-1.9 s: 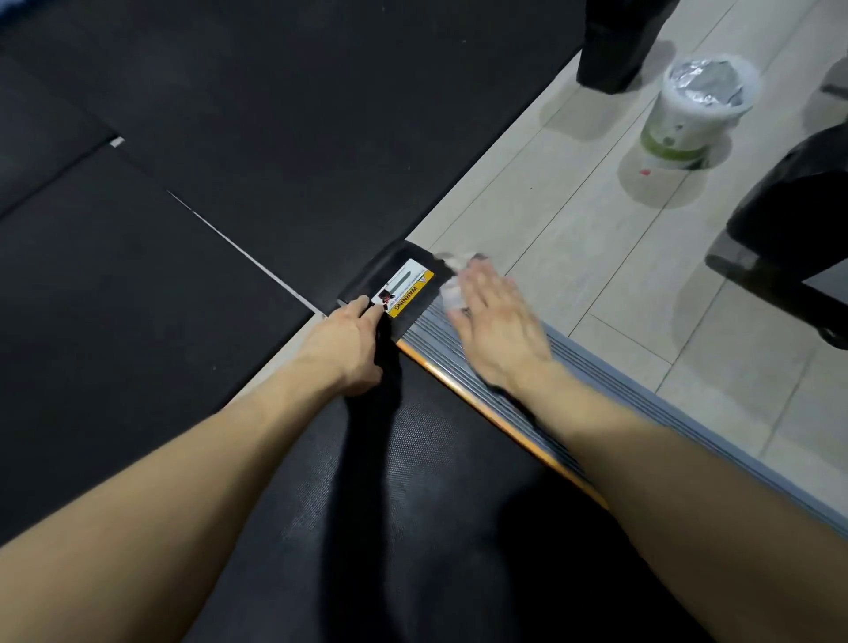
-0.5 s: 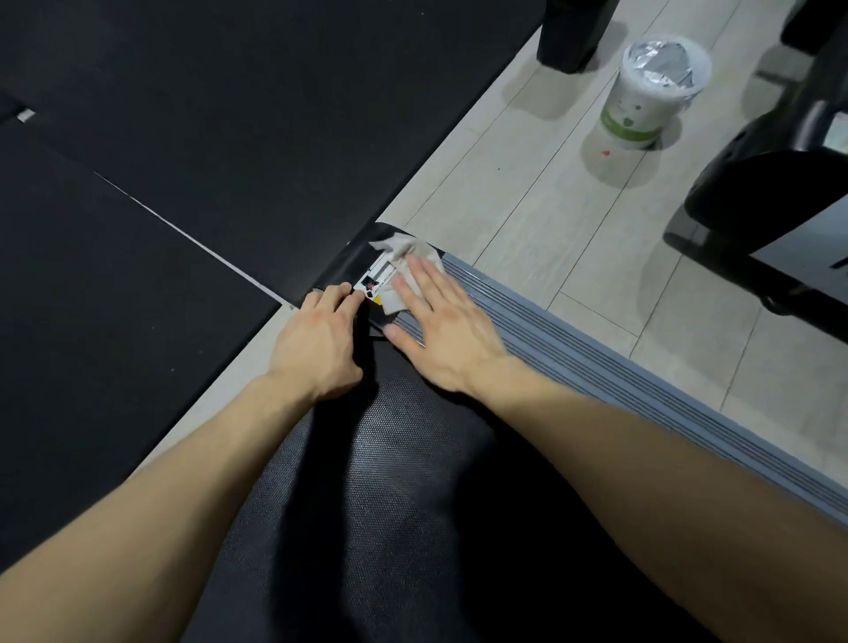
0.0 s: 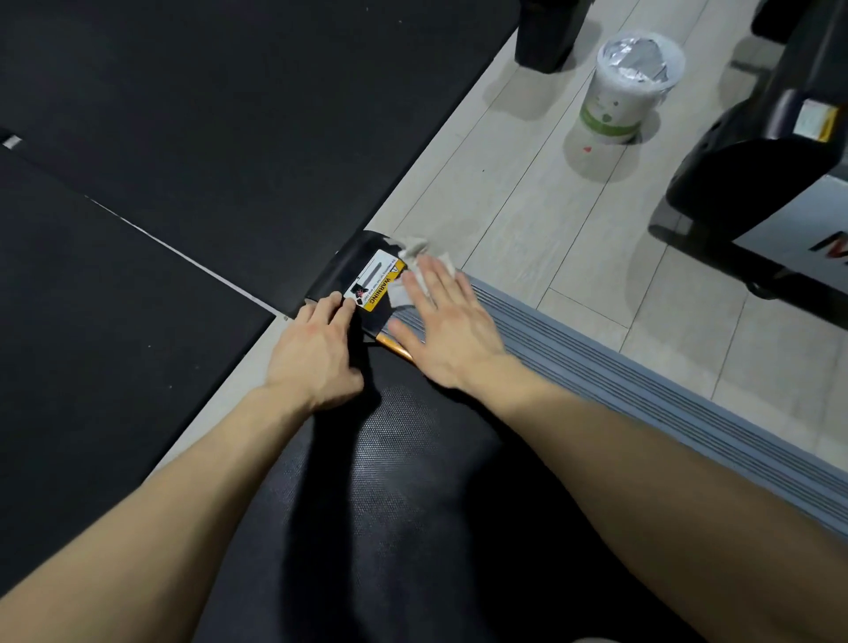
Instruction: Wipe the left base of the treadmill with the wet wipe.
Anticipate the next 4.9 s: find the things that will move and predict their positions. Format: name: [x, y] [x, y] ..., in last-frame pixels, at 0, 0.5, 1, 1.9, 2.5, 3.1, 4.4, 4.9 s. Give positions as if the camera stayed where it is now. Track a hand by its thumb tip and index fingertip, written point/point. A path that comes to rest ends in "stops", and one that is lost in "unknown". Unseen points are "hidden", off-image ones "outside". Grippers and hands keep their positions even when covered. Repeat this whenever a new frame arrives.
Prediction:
white wet wipe: [417, 269] [424, 274] [480, 310] [470, 309] [420, 171] [482, 159] [481, 296] [438, 349]
left hand: [357, 375]/[348, 297] [388, 388]/[350, 294] [416, 362]/[417, 241] [411, 355]/[430, 237] [227, 93]/[271, 104] outside [744, 212]/[722, 265] [587, 320]/[529, 405]
right hand: [397, 315]/[420, 264] [404, 318]/[425, 269] [490, 356]/[481, 315] [485, 320]/[468, 319] [426, 179]/[436, 184] [491, 164]/[523, 189] [467, 282]/[455, 284] [445, 325]/[413, 350]

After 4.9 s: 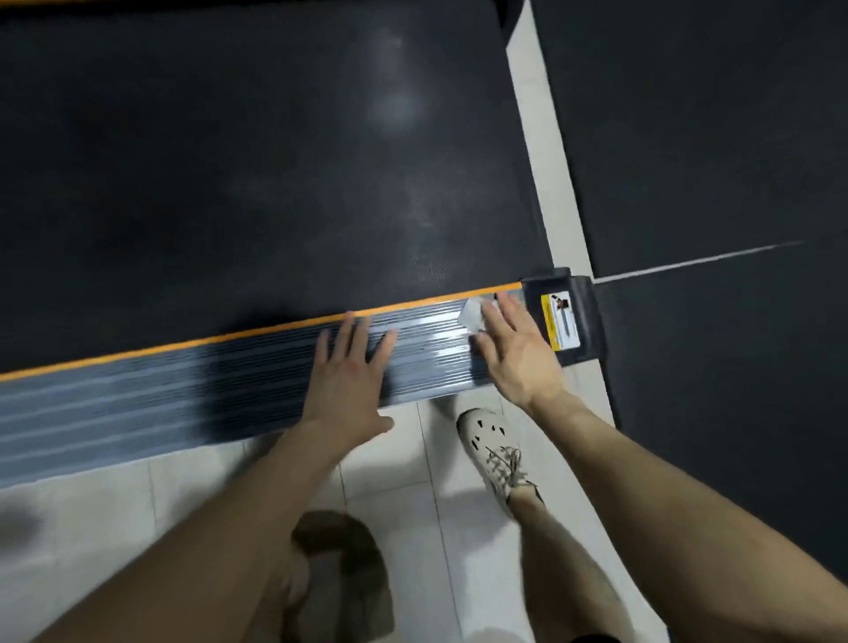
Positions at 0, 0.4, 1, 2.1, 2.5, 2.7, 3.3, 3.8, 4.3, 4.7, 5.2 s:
white wet wipe: [474, 316] [381, 349] [419, 323] [544, 357] [547, 348] [398, 363] [387, 381] [393, 363] [375, 319] [241, 344] [289, 376]
left hand: [397, 422]/[390, 326] [393, 410]/[387, 312] [393, 418]/[369, 303] [345, 433]/[339, 307] [345, 434]/[340, 308] [345, 435]/[337, 307] [299, 464]/[301, 341] [220, 468]/[205, 342] [220, 473]/[208, 341] [221, 475]/[212, 345] [222, 471]/[214, 338]
right hand: [485, 333]/[489, 302] [382, 376]/[392, 331] [408, 348]/[436, 306] [508, 367]/[543, 342] [508, 362]/[544, 337] [357, 409]/[381, 359] [374, 414]/[393, 364] [374, 397]/[407, 348] [368, 353]/[383, 309] [238, 380]/[235, 336] [294, 410]/[297, 366]

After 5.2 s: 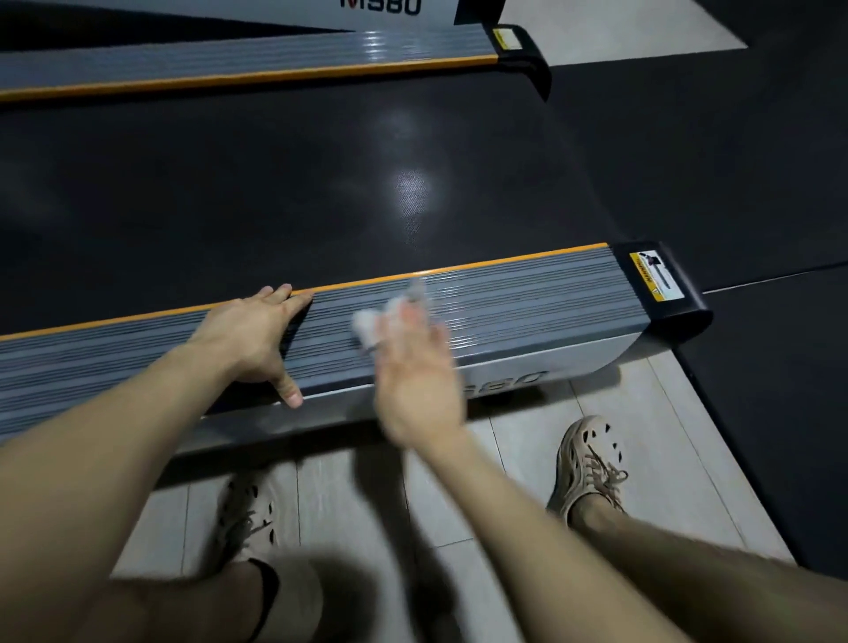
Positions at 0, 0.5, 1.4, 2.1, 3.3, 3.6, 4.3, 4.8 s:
white wet wipe: [386, 317] [505, 305] [223, 354] [271, 309] [114, 329] [335, 292] [275, 305] outside
left hand: [309, 416]/[315, 280] [312, 412]/[301, 295] [190, 410]/[175, 329] [192, 410]/[175, 331] [79, 431]/[78, 298] [34, 444]/[71, 316] outside outside
right hand: [388, 354]/[393, 310] [478, 332]/[499, 297] [220, 395]/[230, 351] [271, 346]/[277, 303] [119, 368]/[120, 322] [317, 328]/[337, 290] [257, 342]/[278, 301] outside

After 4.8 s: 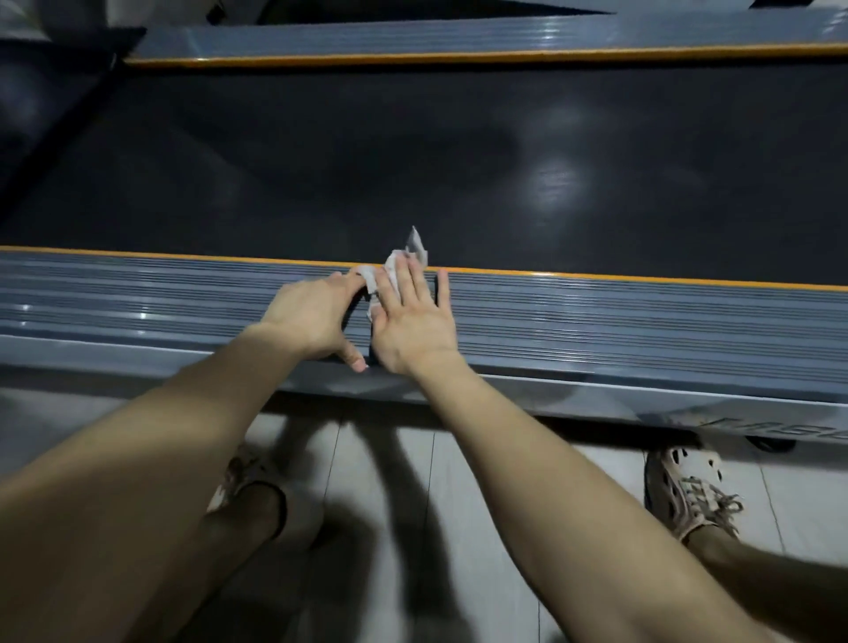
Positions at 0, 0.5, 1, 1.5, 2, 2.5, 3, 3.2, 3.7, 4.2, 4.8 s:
white wet wipe: [392, 268] [382, 305] [506, 317] [337, 308] [230, 266] [202, 266] [226, 270] [131, 269] [82, 274] [81, 275] [26, 272]
left hand: [372, 377]/[369, 285] [282, 376]/[277, 314] [263, 373]/[251, 317] [216, 373]/[200, 313] [206, 361]/[197, 313] [169, 404]/[153, 324] [144, 380]/[151, 320] [119, 368]/[144, 334] [61, 323]/outside [65, 330]/[7, 306] [66, 329]/outside
right hand: [376, 302]/[384, 262] [374, 342]/[386, 301] [486, 355]/[503, 314] [339, 347]/[334, 306] [226, 293]/[226, 261] [200, 292]/[200, 260] [223, 301]/[223, 265] [135, 294]/[129, 264] [94, 296]/[77, 272] [105, 300]/[76, 280] [44, 291]/[19, 275]

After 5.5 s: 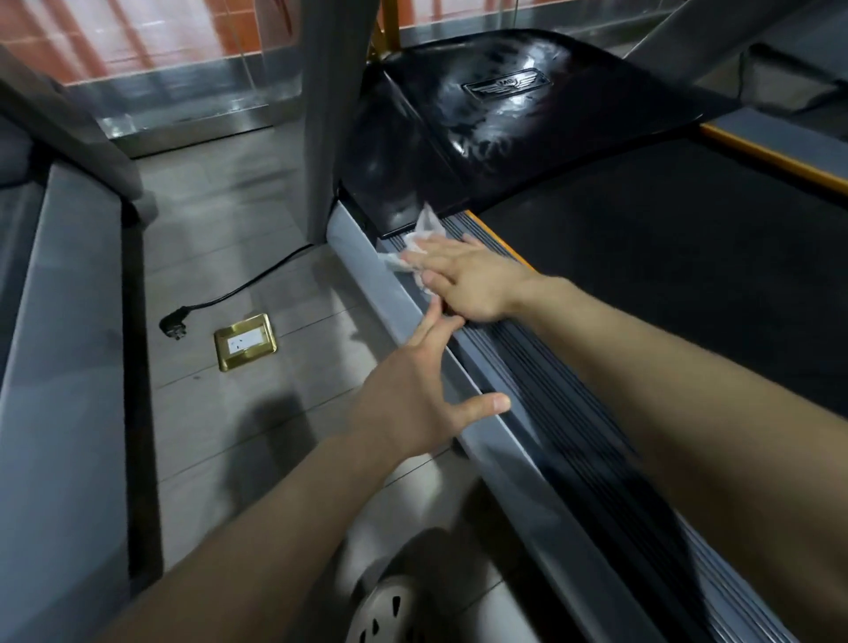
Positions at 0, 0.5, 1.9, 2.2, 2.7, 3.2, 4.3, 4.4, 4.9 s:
white wet wipe: [417, 243] [470, 301] outside [604, 505] outside hidden outside outside [329, 427]
left hand: [513, 395]/[469, 305] [454, 420]/[467, 335] outside/[476, 614] outside/[533, 596] outside unknown
right hand: [428, 266]/[401, 244] [474, 344]/[450, 307] outside [641, 591]/[593, 479] outside unknown

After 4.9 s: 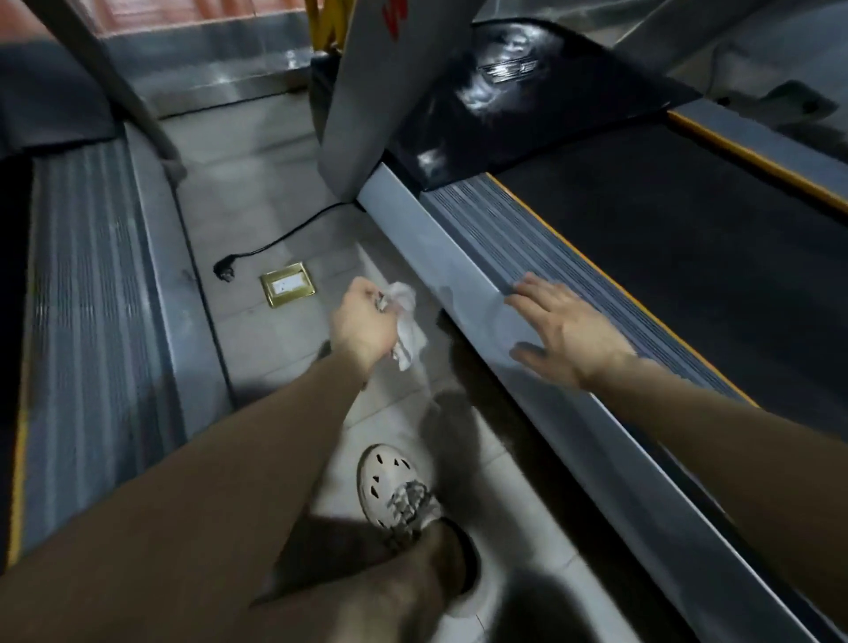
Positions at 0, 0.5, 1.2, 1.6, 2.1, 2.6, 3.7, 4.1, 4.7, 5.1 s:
white wet wipe: [399, 318] [429, 251] [508, 309] [444, 256] [446, 255] [472, 288] [428, 276] [461, 272] [572, 405] [704, 528]
left hand: [390, 305]/[382, 300] [433, 265]/[433, 256] [520, 338]/[506, 310] [455, 271]/[440, 249] [459, 262]/[441, 245] [480, 311]/[474, 285] [436, 275]/[442, 273] [475, 278]/[460, 268] [609, 429]/[571, 395] [752, 593]/[697, 507]
right hand: [513, 350]/[511, 294] [515, 335]/[515, 283] [532, 308]/[514, 285] [536, 309]/[515, 282] [536, 307]/[513, 281] [504, 271]/[498, 260] [465, 248]/[456, 218] [513, 283]/[501, 272] [778, 616]/[762, 526] [788, 600]/[765, 525]

